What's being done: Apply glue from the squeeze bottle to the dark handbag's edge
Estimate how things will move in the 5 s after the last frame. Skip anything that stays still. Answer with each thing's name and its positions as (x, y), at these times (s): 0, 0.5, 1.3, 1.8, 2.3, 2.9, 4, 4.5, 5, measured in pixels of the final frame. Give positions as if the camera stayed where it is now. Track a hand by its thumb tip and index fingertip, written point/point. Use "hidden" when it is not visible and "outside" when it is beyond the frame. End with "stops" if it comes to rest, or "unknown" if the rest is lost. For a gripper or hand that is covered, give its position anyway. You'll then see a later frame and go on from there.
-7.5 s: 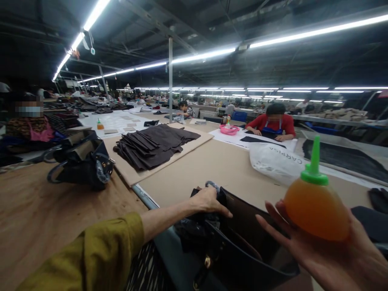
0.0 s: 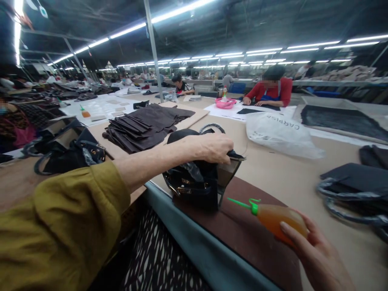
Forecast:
dark handbag with plastic-wrapped handles: (197, 176) (196, 184) (194, 198) (192, 207) (192, 213) (191, 218) (189, 220) stops
amber glue squeeze bottle with green nozzle: (278, 221) (259, 203) (259, 211) (261, 215) (260, 218) (263, 226) hidden (269, 256) (267, 259)
left hand: (228, 163)/(221, 158) (227, 179)/(223, 172) (219, 188)/(217, 181) (216, 194)/(216, 188) (217, 200)/(217, 193) (214, 202)/(215, 196) stops
right hand: (281, 223)/(284, 209) (259, 208)/(267, 195) (261, 213)/(265, 200) (263, 216)/(267, 203) (262, 216)/(264, 205) (264, 220)/(263, 210) unknown

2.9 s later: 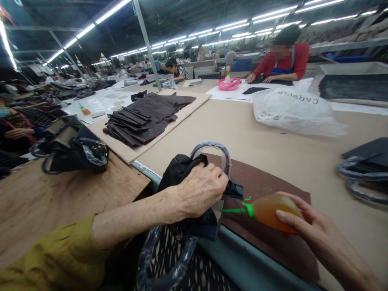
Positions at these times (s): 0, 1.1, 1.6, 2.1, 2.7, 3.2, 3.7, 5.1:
dark handbag with plastic-wrapped handles: (194, 210) (192, 212) (192, 212) (192, 212) (191, 212) (192, 211) (191, 209) (196, 178)
amber glue squeeze bottle with green nozzle: (275, 213) hidden (281, 245) (279, 248) (283, 259) (280, 238) (285, 234) (263, 205)
left hand: (218, 192)/(220, 186) (219, 193)/(219, 187) (219, 194)/(219, 187) (219, 194)/(219, 187) (219, 193)/(220, 187) (220, 193)/(221, 187) (220, 190)/(220, 185) (221, 165)/(220, 162)

